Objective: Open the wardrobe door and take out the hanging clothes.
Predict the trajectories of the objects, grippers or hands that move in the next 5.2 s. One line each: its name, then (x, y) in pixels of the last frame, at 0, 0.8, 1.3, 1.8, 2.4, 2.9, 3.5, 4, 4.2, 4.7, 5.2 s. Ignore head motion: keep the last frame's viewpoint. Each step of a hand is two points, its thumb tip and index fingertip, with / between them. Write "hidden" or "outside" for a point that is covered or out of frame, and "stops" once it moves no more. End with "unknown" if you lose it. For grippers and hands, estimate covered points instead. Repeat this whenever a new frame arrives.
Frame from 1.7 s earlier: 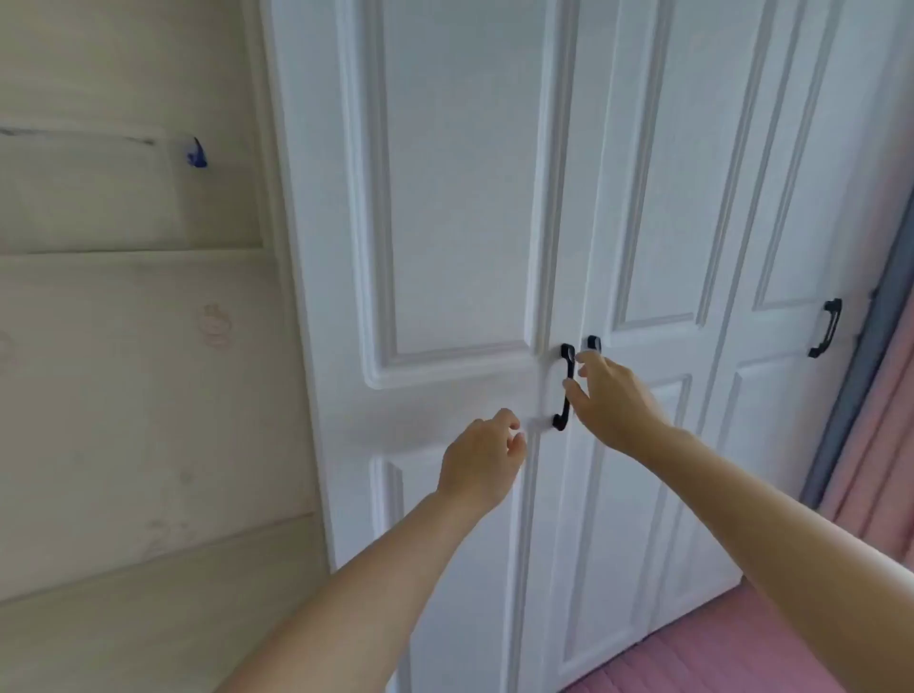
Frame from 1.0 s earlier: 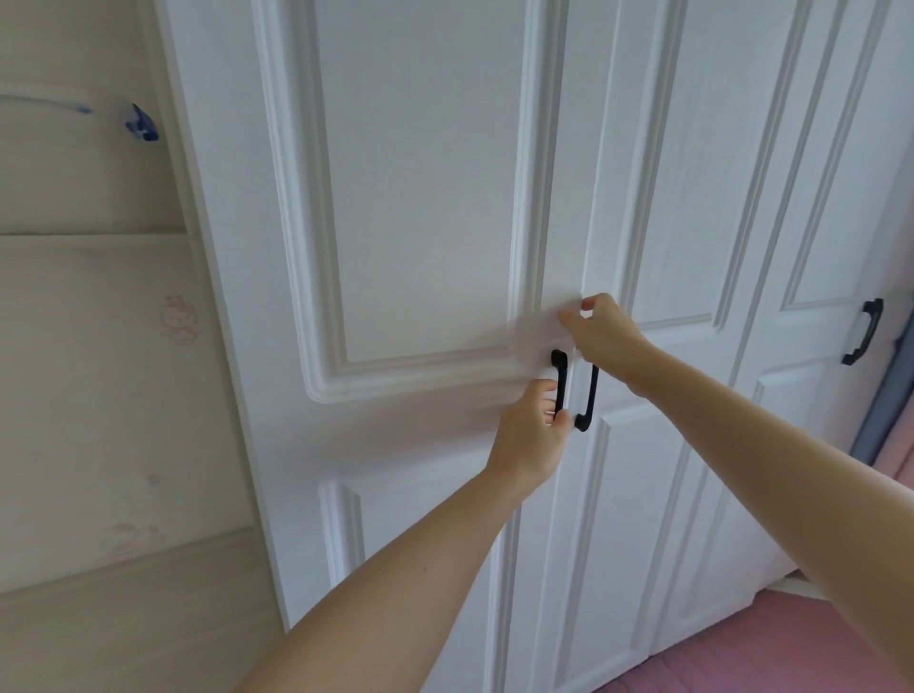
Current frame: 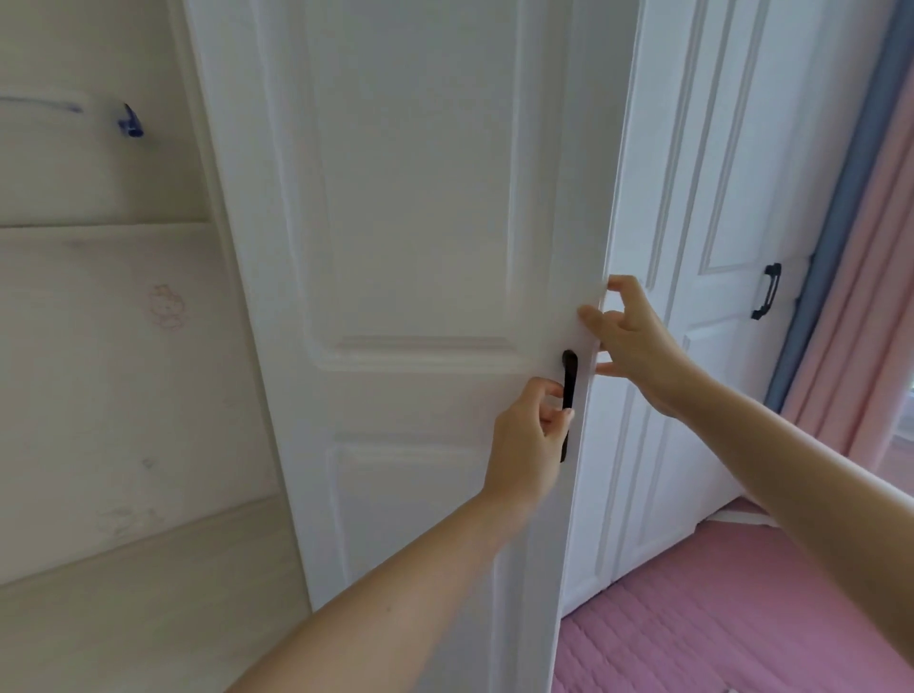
white wardrobe door with black handle: (426, 336) (368, 449) (265, 447) (267, 462) (224, 462) (121, 298) stops
white printed T-shirt on blue hanger: hidden hidden hidden (352, 526) (352, 526) (352, 526) (352, 526) (374, 489) (376, 472) (401, 464) (385, 447)
dark gray shirt on pink hanger: hidden hidden hidden hidden (431, 407) (431, 407) (431, 407) (403, 399) (406, 392) (431, 384) (432, 385)
left hand: (566, 405)/(565, 396) (451, 634)/(461, 591) outside outside outside (437, 496)/(434, 463) (365, 366)/(361, 359) (360, 364)/(354, 367) (367, 356)/(361, 358) (382, 330)/(384, 325) (378, 296)/(379, 304)
right hand: (581, 306)/(585, 292) (489, 483)/(517, 520) outside/(137, 458) outside/(127, 511) (480, 620)/(457, 537) (532, 481)/(511, 448) (420, 354)/(427, 359) (371, 338)/(381, 339) (380, 342)/(401, 337) (431, 345)/(420, 335) (424, 323)/(414, 309)

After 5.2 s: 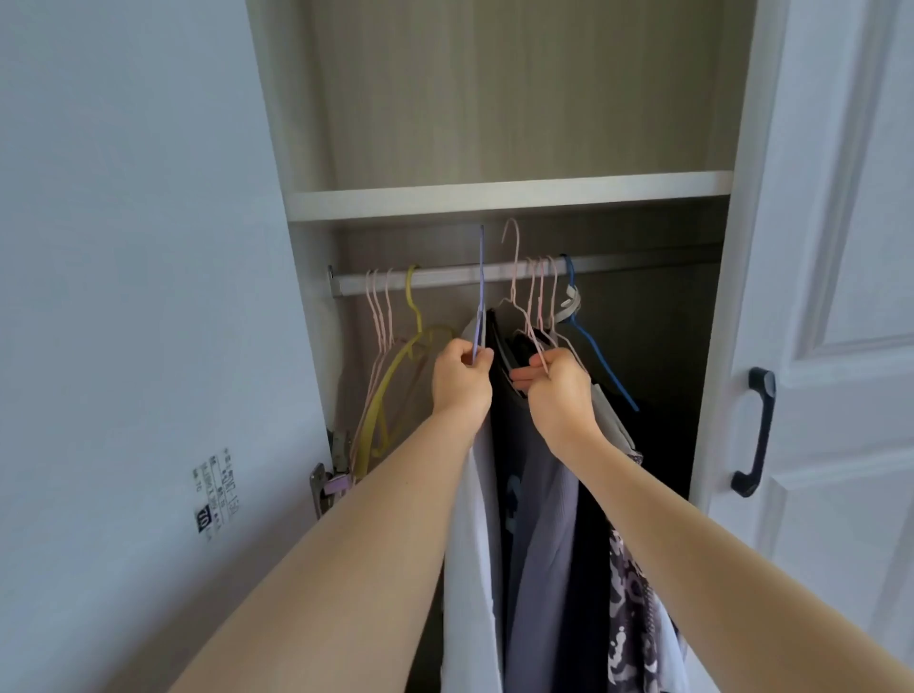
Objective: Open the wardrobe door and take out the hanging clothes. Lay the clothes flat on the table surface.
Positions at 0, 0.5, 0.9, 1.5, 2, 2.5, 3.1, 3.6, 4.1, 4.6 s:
white printed T-shirt on blue hanger: (471, 579) outside outside hidden hidden hidden hidden hidden hidden hidden
dark gray shirt on pink hanger: (540, 543) outside hidden hidden hidden hidden hidden hidden hidden hidden
left hand: (482, 346)/(483, 356) (496, 412)/(507, 419) (532, 620)/(551, 621) unknown
right hand: (544, 386)/(531, 365) (576, 444)/(558, 426) (715, 680)/outside unknown

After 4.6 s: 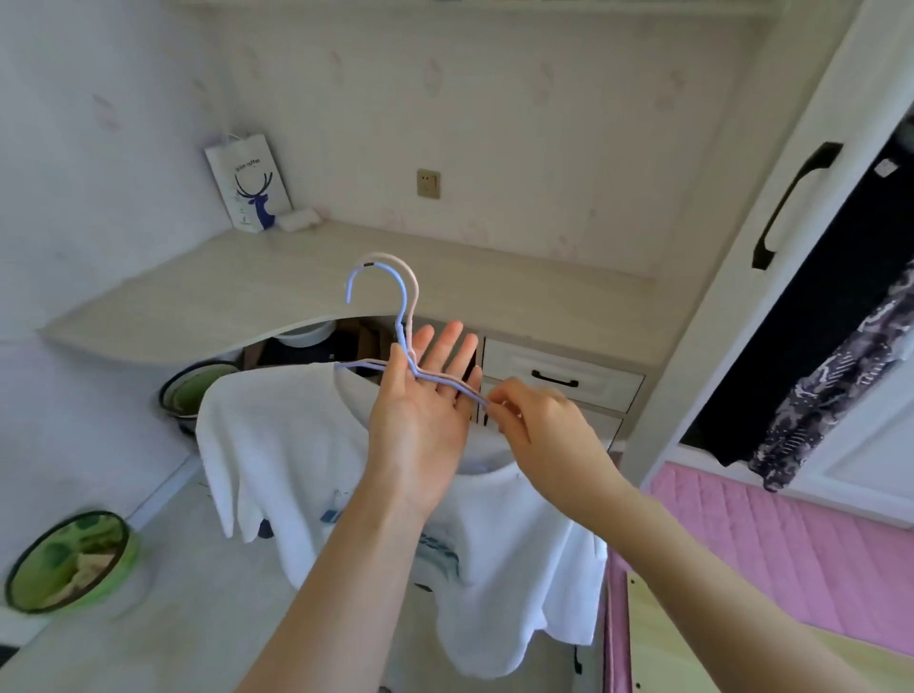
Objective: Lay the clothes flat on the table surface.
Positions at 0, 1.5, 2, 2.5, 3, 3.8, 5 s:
white printed T-shirt on blue hanger: (436, 529) (255, 262) (237, 224) (187, 200) (167, 195) (201, 212) (231, 255)
left hand: (408, 338)/(439, 326) (213, 234)/(217, 248) (187, 201)/(190, 210) (134, 158)/(135, 171) (134, 167)/(136, 181) (173, 193)/(173, 196) (192, 264)/(188, 262)
right hand: (493, 401)/(490, 412) (335, 235)/(328, 235) (316, 202)/(308, 211) (254, 160)/(251, 165) (242, 168)/(233, 167) (249, 187)/(247, 189) (290, 246)/(291, 242)

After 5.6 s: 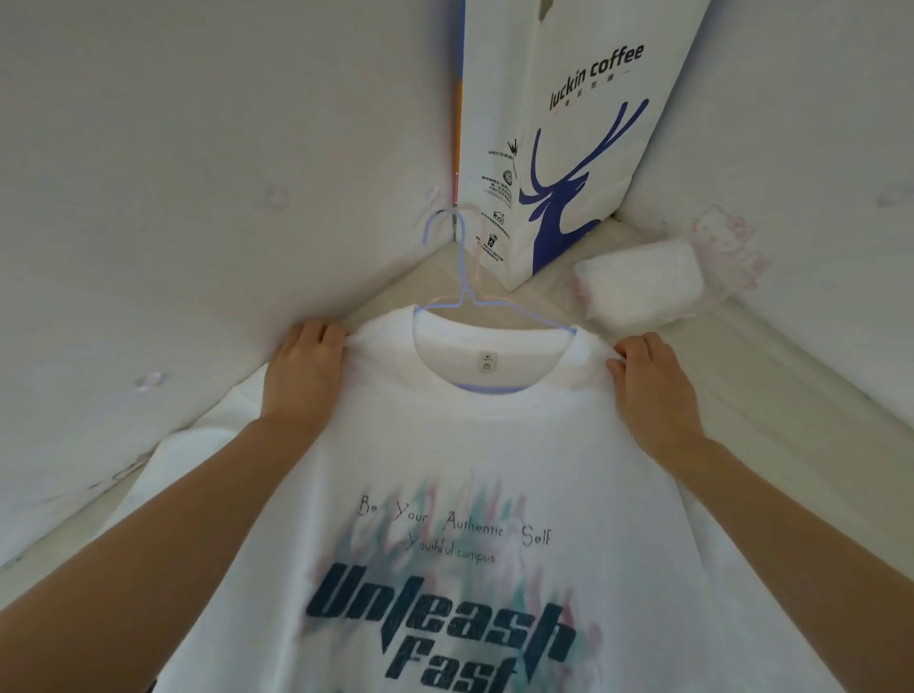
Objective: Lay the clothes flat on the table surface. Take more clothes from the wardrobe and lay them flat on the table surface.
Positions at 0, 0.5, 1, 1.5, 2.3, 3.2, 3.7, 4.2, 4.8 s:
white printed T-shirt on blue hanger: (446, 600) (445, 600) (436, 682) outside hidden hidden hidden hidden hidden
left hand: (325, 360)/(328, 351) (326, 366)/(332, 355) (354, 455)/(351, 404) outside unknown
right hand: (616, 364)/(626, 361) (614, 367)/(619, 362) (596, 484)/(608, 431) outside unknown

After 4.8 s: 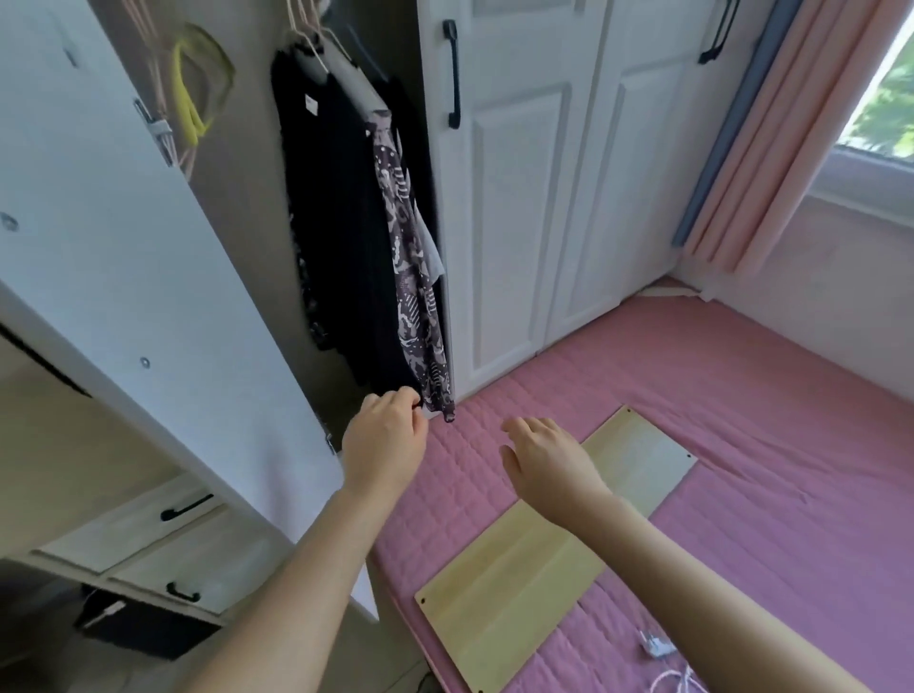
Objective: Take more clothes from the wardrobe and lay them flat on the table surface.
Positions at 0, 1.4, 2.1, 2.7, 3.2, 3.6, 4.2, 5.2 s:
black sweatshirt on pink hanger: (343, 229) (355, 268) (335, 251) (332, 242) (327, 253) (349, 309) (383, 391) (425, 676)
gray shirt with purple patterned sleeves on pink hanger: (411, 272) (411, 272) (373, 260) (373, 242) (371, 250) (389, 295) (432, 370) (507, 631)
left hand: (415, 409)/(416, 403) (359, 111)/(333, 114) (302, 96)/(287, 98) (282, 67)/(282, 80) (272, 59)/(276, 72) (292, 123)/(297, 129) (314, 187)/(321, 190) (335, 494)/(362, 490)
right hand: (505, 441)/(506, 429) (365, 89)/(368, 82) (317, 74)/(330, 80) (324, 66)/(329, 68) (319, 52)/(319, 50) (337, 118)/(338, 122) (374, 176)/(377, 191) (456, 486)/(450, 497)

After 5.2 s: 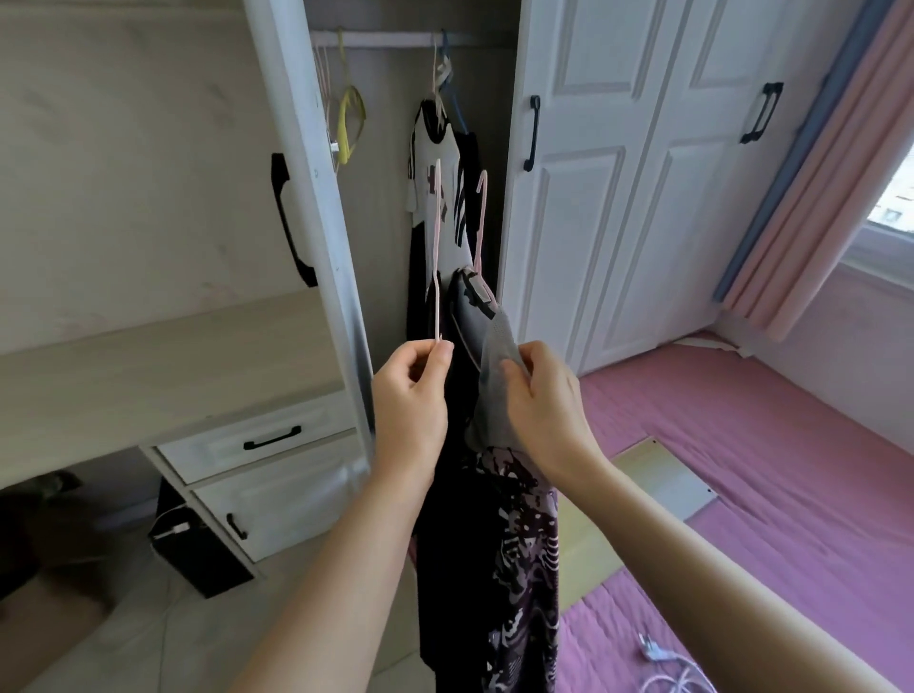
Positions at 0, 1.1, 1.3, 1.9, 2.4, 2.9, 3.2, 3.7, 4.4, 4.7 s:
black sweatshirt on pink hanger: (457, 543) outside outside hidden hidden hidden hidden hidden outside outside
gray shirt with purple patterned sleeves on pink hanger: (521, 536) outside outside hidden hidden hidden hidden outside outside outside
left hand: (445, 338)/(457, 345) outside outside outside unknown
right hand: (512, 353)/(507, 362) outside outside unknown

